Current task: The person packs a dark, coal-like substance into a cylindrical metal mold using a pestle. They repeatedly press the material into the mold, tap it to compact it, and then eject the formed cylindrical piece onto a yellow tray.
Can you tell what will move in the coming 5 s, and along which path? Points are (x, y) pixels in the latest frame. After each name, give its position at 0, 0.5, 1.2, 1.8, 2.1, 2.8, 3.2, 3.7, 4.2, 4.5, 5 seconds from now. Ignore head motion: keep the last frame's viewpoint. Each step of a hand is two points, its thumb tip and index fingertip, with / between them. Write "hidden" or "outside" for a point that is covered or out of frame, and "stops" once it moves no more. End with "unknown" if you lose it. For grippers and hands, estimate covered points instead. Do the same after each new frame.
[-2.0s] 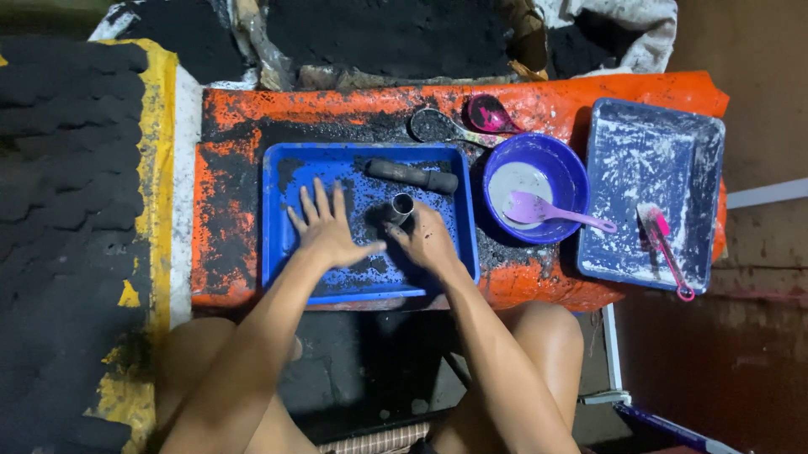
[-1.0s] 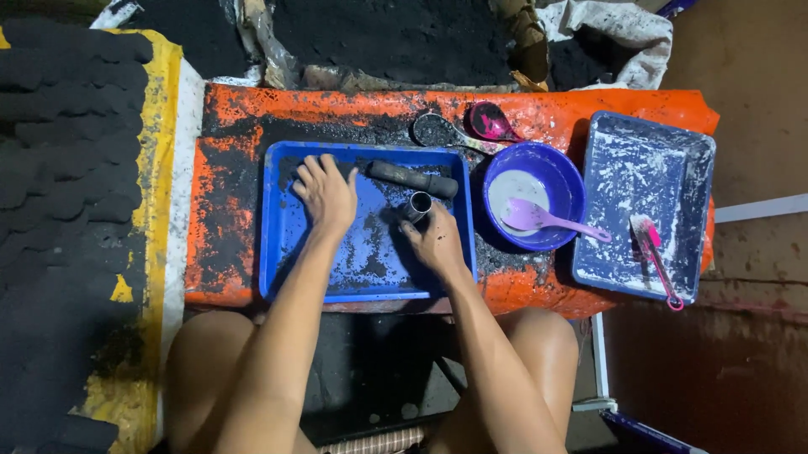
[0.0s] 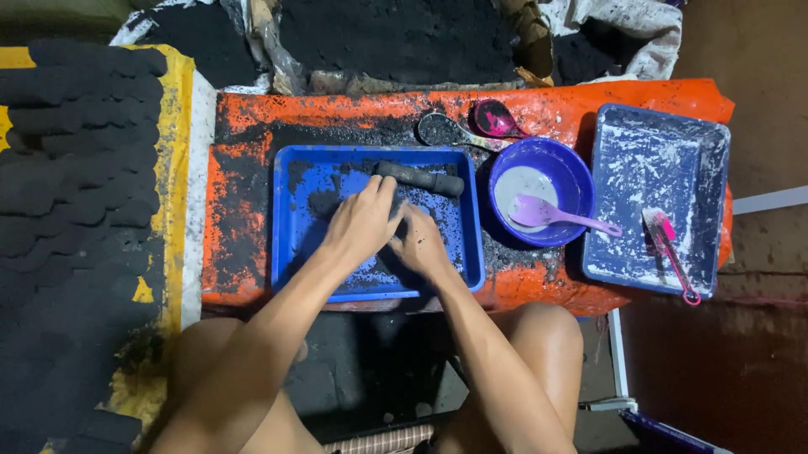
dark cylindrical pestle: (419, 179) (419, 179) (419, 179) (410, 170) (381, 175) (363, 184) (343, 216) (365, 206) (361, 197) (354, 191) (431, 193)
cylindrical metal mold: (403, 217) (411, 214) (389, 212) stops
left hand: (401, 205)/(392, 189) (410, 212)/(408, 190) (392, 227)/(392, 192) (365, 204)/(351, 168) (367, 180)/(314, 151) (355, 153)/(360, 168) (330, 146)/(342, 163) (290, 140)/(320, 156) (340, 159)/(332, 155) (320, 149)/(317, 154) (368, 209)/(357, 169)
right hand: (384, 232)/(392, 221) (381, 232)/(391, 220) (411, 229)/(416, 186) (435, 196)/(440, 170) (410, 201)/(412, 179) (384, 194)/(377, 222) (353, 229)/(343, 259) (372, 247)/(393, 245) (368, 242)/(390, 239) (375, 243)/(391, 230) (455, 178)/(464, 187)

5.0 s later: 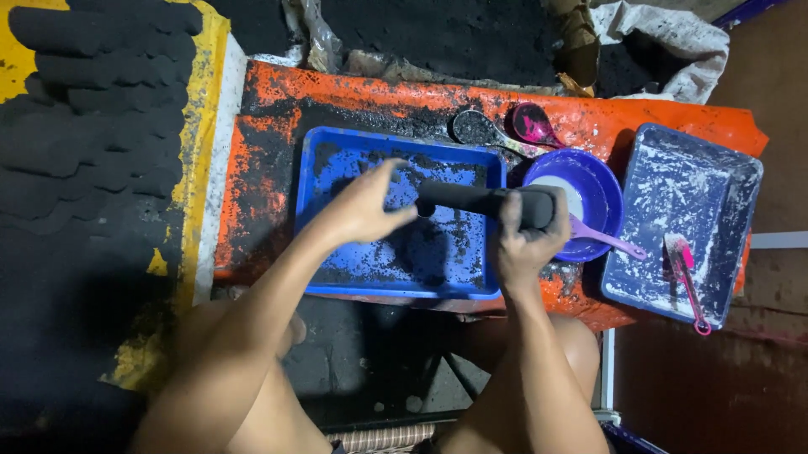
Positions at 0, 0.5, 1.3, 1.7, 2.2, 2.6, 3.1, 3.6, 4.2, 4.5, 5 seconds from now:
dark cylindrical pestle: (486, 202) (467, 202) (453, 186) (449, 183) (440, 189) (442, 192) (444, 195) (440, 191) (441, 198) (432, 191) (441, 182)
left hand: (412, 208)/(402, 164) (432, 225)/(428, 196) (423, 227)/(421, 210) (425, 226)/(423, 208) (420, 211)/(414, 214) (438, 214)/(434, 206) (435, 220)/(430, 208) (439, 227)/(431, 210) (436, 238)/(427, 216) (437, 231)/(428, 208) (444, 235)/(435, 207)
right hand: (514, 189)/(519, 198) (483, 183)/(495, 195) (438, 178)/(465, 179) (423, 177)/(456, 181) (414, 187)/(443, 196) (420, 190)/(445, 201) (416, 201)/(450, 201) (412, 198)/(441, 174) (440, 169)/(427, 205) (428, 154)/(442, 198) (455, 149)/(426, 199)

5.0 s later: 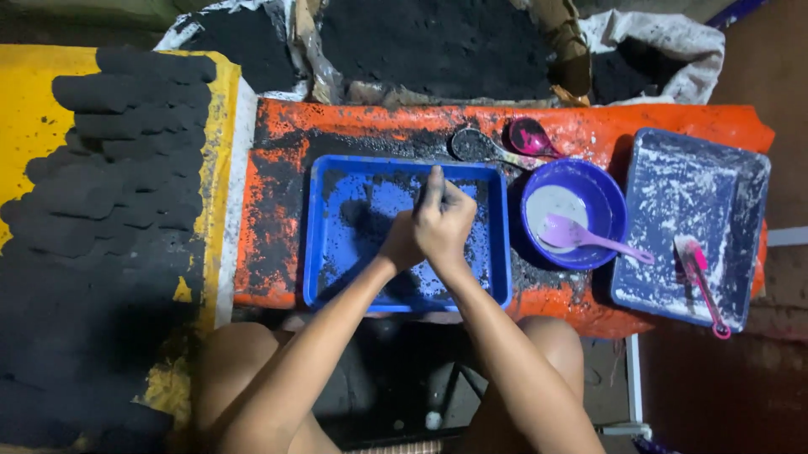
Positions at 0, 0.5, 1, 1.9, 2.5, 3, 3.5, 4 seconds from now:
left hand: (448, 249)/(438, 223) (459, 235)/(432, 206) (459, 234)/(434, 208) (459, 236)/(440, 213) (464, 235)/(448, 215) (466, 234)/(452, 214) (465, 235)/(453, 217) (451, 233)/(443, 222)
right hand: (442, 171)/(420, 218) (422, 170)/(419, 213) (401, 168)/(415, 217) (411, 172)/(409, 208) (407, 171)/(421, 221) (430, 160)/(418, 203) (439, 167)/(427, 215) (400, 175)/(417, 223)

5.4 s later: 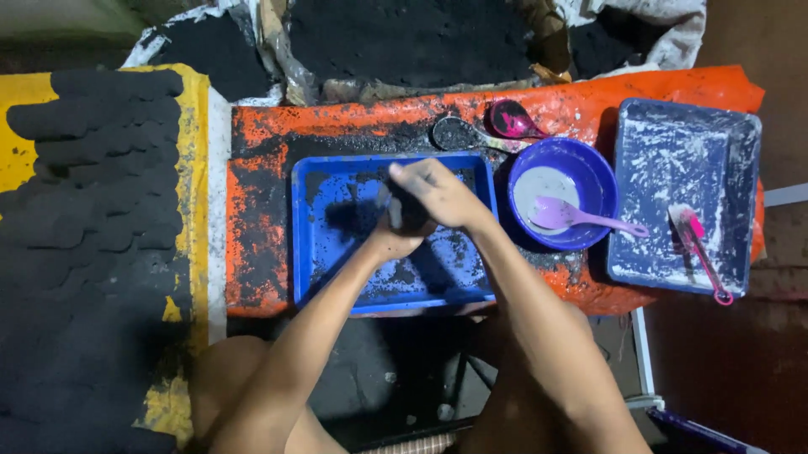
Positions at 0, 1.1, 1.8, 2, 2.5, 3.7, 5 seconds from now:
dark cylindrical pestle: (408, 204) (402, 189) (404, 190) (405, 198) (400, 191) (401, 205) (411, 209)
left hand: (439, 228)/(434, 219) (446, 223)/(443, 215) (431, 214)/(430, 207) (431, 218)/(432, 208) (441, 221)/(432, 216) (436, 222)/(428, 223) (433, 223)/(424, 229)
right hand: (376, 164)/(392, 212) (418, 162)/(396, 205) (422, 162)/(397, 206) (396, 154)/(400, 189) (414, 163)/(394, 204) (383, 169)/(397, 209) (384, 175)/(400, 216)

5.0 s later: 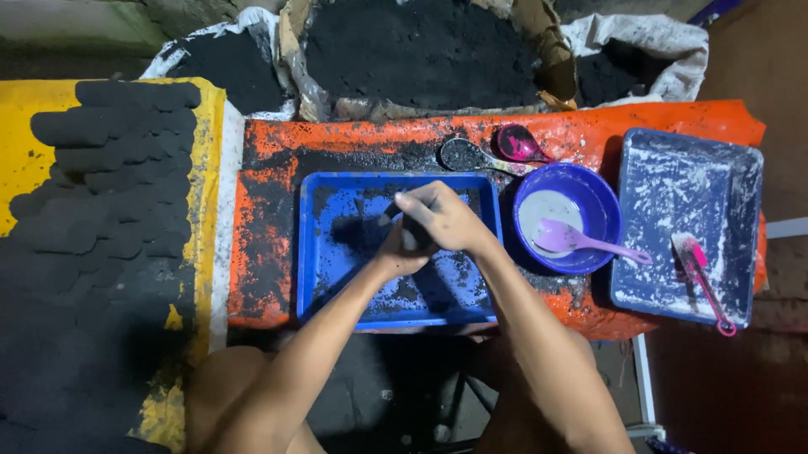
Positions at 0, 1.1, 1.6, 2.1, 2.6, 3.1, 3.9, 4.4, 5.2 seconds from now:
dark cylindrical pestle: (415, 230) (427, 210) (413, 210) (415, 238) (417, 215) (424, 219) (421, 212) (416, 241) (419, 233)
left hand: (435, 242)/(426, 247) (427, 242)/(418, 251) (437, 225)/(436, 234) (437, 250)/(434, 258) (436, 245)/(422, 255) (428, 242)/(429, 247) (429, 242)/(428, 253) (430, 236)/(435, 239) (429, 233)/(430, 244)
right hand: (390, 196)/(404, 236) (428, 177)/(413, 224) (417, 185)/(405, 219) (376, 191)/(397, 241) (420, 187)/(399, 219) (429, 193)/(408, 219) (425, 187)/(408, 220) (377, 198)/(391, 237) (402, 198)/(402, 230)

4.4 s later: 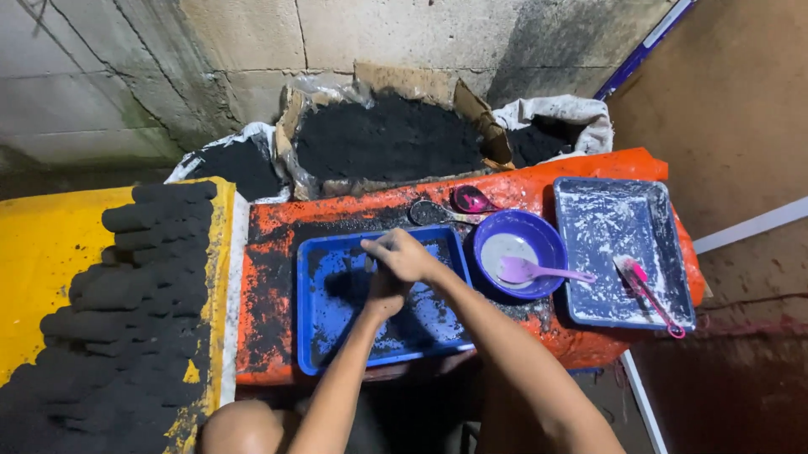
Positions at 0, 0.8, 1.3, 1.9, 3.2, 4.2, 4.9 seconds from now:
dark cylindrical pestle: (389, 271) (393, 268) (387, 260) (390, 257) (411, 293) (404, 280) (403, 285)
cylindrical metal mold: hidden hidden hidden hidden (381, 292) (360, 259) (361, 250)
left hand: (406, 276)/(411, 279) (405, 274)/(408, 283) (413, 277)/(403, 272) (408, 287)/(402, 282) (386, 296)/(387, 287) (380, 255)/(375, 256) (381, 234)/(378, 255)
right hand: (357, 242)/(371, 271) (376, 243)/(380, 268) (361, 243)/(368, 262) (385, 235)/(377, 262) (418, 307)/(415, 284) (417, 301)/(417, 280) (408, 307)/(413, 288)

